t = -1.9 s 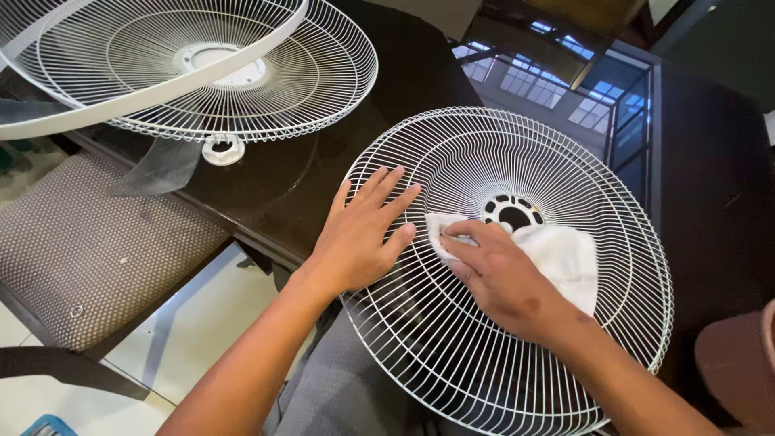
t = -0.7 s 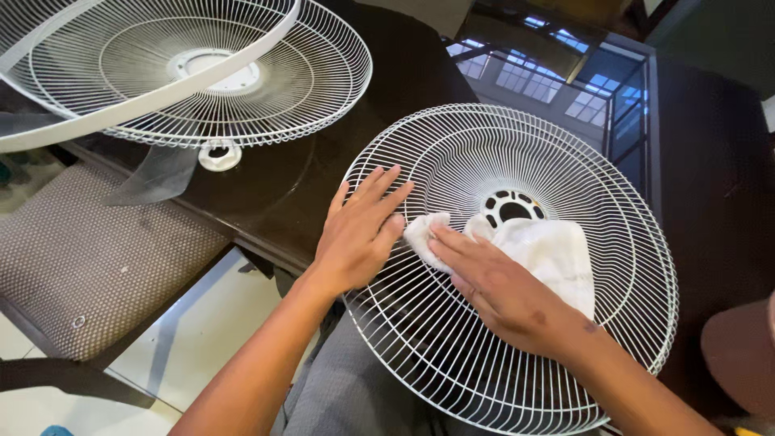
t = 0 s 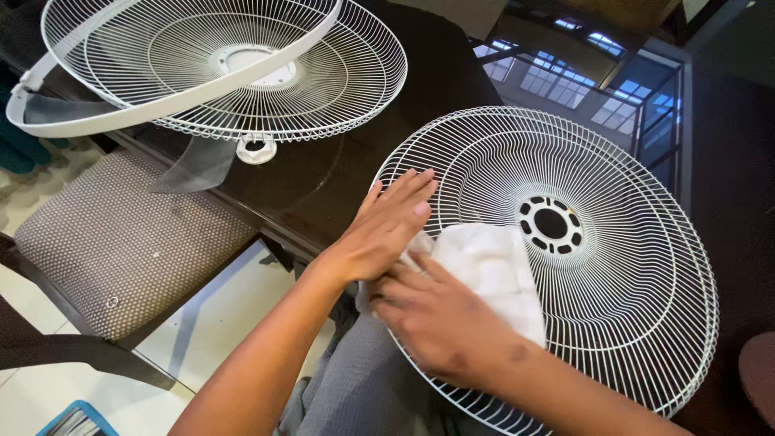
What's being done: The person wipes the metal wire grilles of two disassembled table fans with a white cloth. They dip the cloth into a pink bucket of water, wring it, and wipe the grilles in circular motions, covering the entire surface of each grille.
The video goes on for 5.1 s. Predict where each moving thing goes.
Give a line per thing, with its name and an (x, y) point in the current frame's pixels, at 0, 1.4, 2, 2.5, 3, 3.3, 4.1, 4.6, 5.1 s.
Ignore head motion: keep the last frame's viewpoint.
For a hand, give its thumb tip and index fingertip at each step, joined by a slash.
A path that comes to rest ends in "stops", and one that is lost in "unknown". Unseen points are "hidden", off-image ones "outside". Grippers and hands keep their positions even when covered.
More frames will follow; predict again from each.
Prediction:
white cloth: (482, 269) (609, 255) (615, 254) (599, 257) (610, 260) (624, 262) (615, 269) (605, 267) (579, 273)
left hand: (423, 205)/(433, 178) (450, 230)/(432, 177) stops
right hand: (397, 328)/(375, 304) (494, 274)/(504, 216) (493, 274)/(500, 212) (484, 284)/(485, 219) (495, 286)/(492, 222) (516, 287)/(507, 226) (496, 288)/(497, 228) (497, 298)/(492, 234) (500, 302)/(466, 266)

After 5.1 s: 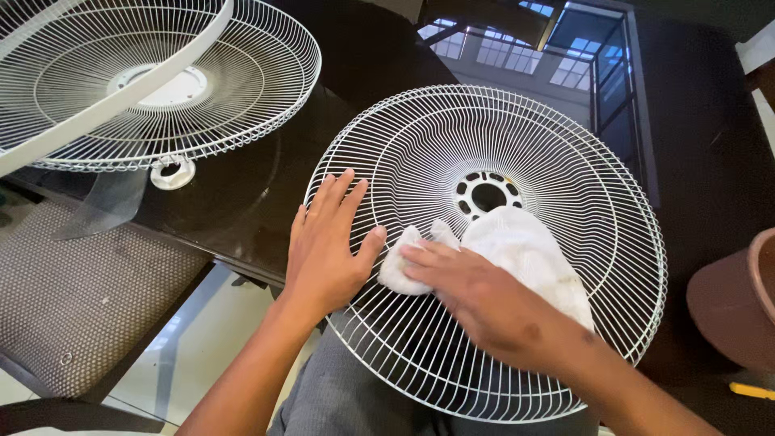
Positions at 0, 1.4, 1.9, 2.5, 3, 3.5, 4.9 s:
white cloth: (511, 252) (523, 230) (546, 233) (545, 238) (527, 240) (470, 292) (547, 255)
left hand: (379, 232)/(359, 183) (370, 236)/(368, 189) (367, 238)/(366, 190) (409, 226)/(375, 174) (395, 208)/(386, 159) (395, 202)/(393, 157) (395, 199)/(393, 157)
right hand: (441, 296)/(403, 265) (426, 280)/(429, 213) (443, 272)/(450, 206) (447, 266)/(433, 218) (437, 263)/(415, 226) (390, 355)/(344, 320) (443, 261)/(435, 234)

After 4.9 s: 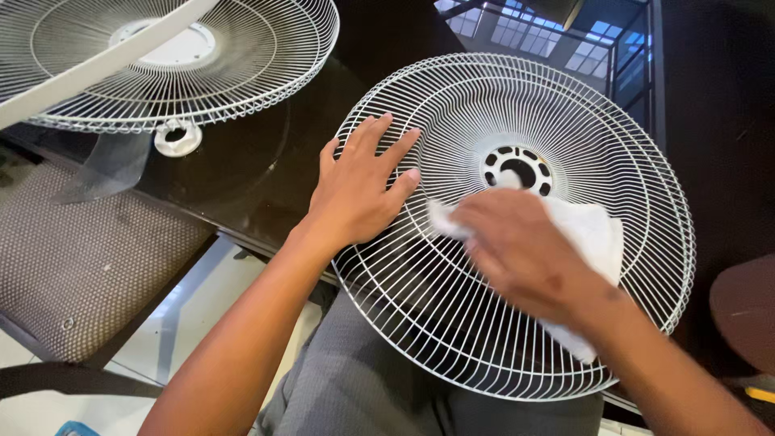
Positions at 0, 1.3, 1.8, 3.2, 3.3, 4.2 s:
white cloth: (576, 239) (559, 245) (552, 250) (525, 271) (547, 269) (568, 308)
right hand: (465, 241)/(456, 213) (447, 261)/(429, 258) (445, 268)/(418, 263) (426, 326)/(401, 293) (439, 308)/(415, 279) (520, 215)/(493, 202)

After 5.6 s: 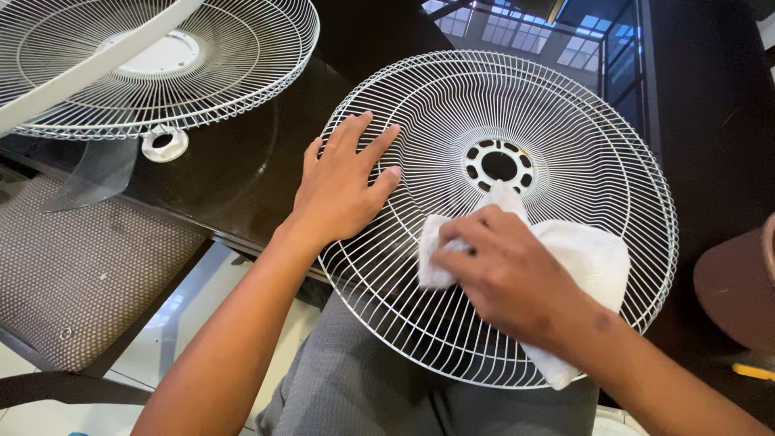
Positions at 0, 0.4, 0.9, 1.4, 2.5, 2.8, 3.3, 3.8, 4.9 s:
white cloth: (569, 260) (572, 270) (511, 310) (532, 307) (532, 322) (533, 321) (542, 297) (532, 311) (517, 315)
right hand: (453, 276)/(432, 269) (449, 280)/(421, 272) (398, 379)/(391, 353) (421, 342)/(396, 324) (492, 229)/(471, 227) (485, 229)/(464, 225) (505, 223)/(478, 212) (493, 237)/(464, 231) (422, 387)/(403, 358)

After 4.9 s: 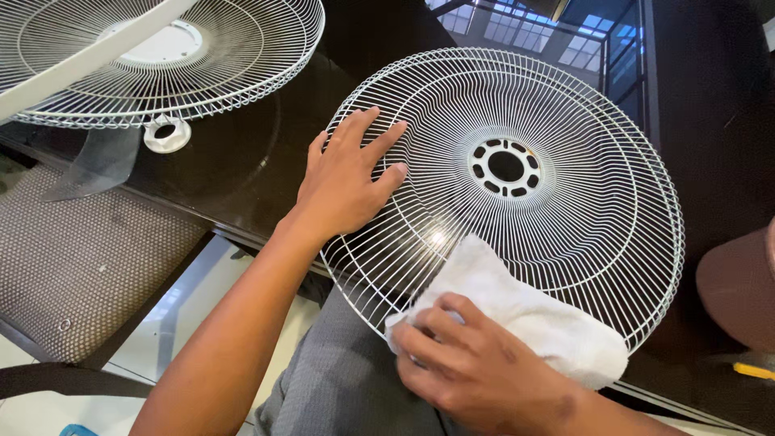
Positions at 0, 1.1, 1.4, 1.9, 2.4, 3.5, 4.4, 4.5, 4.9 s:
white cloth: (523, 315) (520, 350) (534, 325) (550, 304) (541, 326) (489, 309) (573, 262) (572, 262) (546, 266)
left hand: (401, 170)/(401, 125) (403, 172)/(403, 126) (403, 173)/(404, 128) (401, 171)/(403, 126) (402, 173)/(402, 127) (401, 174)/(402, 127) (405, 175)/(406, 130) (403, 175)/(404, 130) (421, 223)/(403, 163)
right hand: (427, 385)/(407, 356) (478, 275)/(459, 281) (501, 241)/(480, 240) (510, 225)/(491, 219) (498, 266)/(478, 254) (492, 329)/(488, 284) (565, 191)/(553, 164) (577, 181)/(567, 151) (525, 252)/(530, 194)

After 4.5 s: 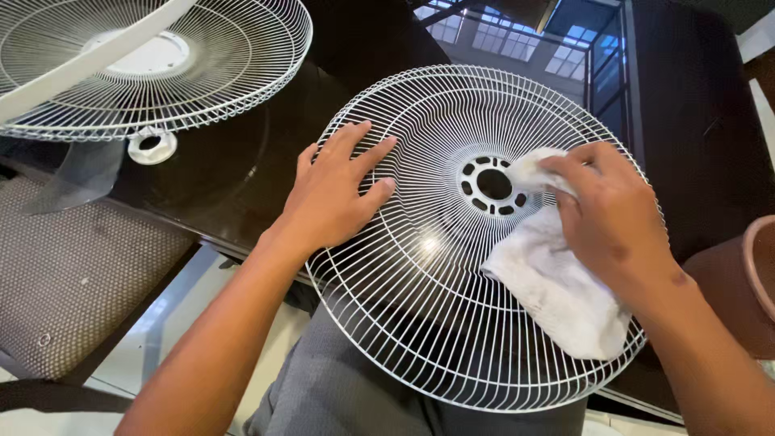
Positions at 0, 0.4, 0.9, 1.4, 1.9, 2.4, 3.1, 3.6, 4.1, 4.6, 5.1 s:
white cloth: (555, 271) (530, 275) (505, 291) (549, 198) (568, 212) (574, 220) (560, 244) (516, 253) (494, 248) (469, 261) (494, 254)
white wire fan grille with open hub: (489, 230) (482, 229) (479, 218) (482, 211) stops
left hand: (388, 186)/(390, 141) (407, 233)/(389, 174) (389, 202)/(387, 150) (400, 179)/(397, 133) (394, 177)/(399, 135) (398, 178)/(401, 135) stops
right hand: (557, 191)/(547, 162) (509, 261)/(514, 204) (490, 270)/(479, 229) (568, 151)/(575, 115) (474, 225)/(460, 214) (463, 220)/(456, 213) (436, 242)/(430, 233) (413, 280)/(391, 272) (396, 292)/(376, 285) (374, 329)/(361, 322) (426, 260)/(403, 256)

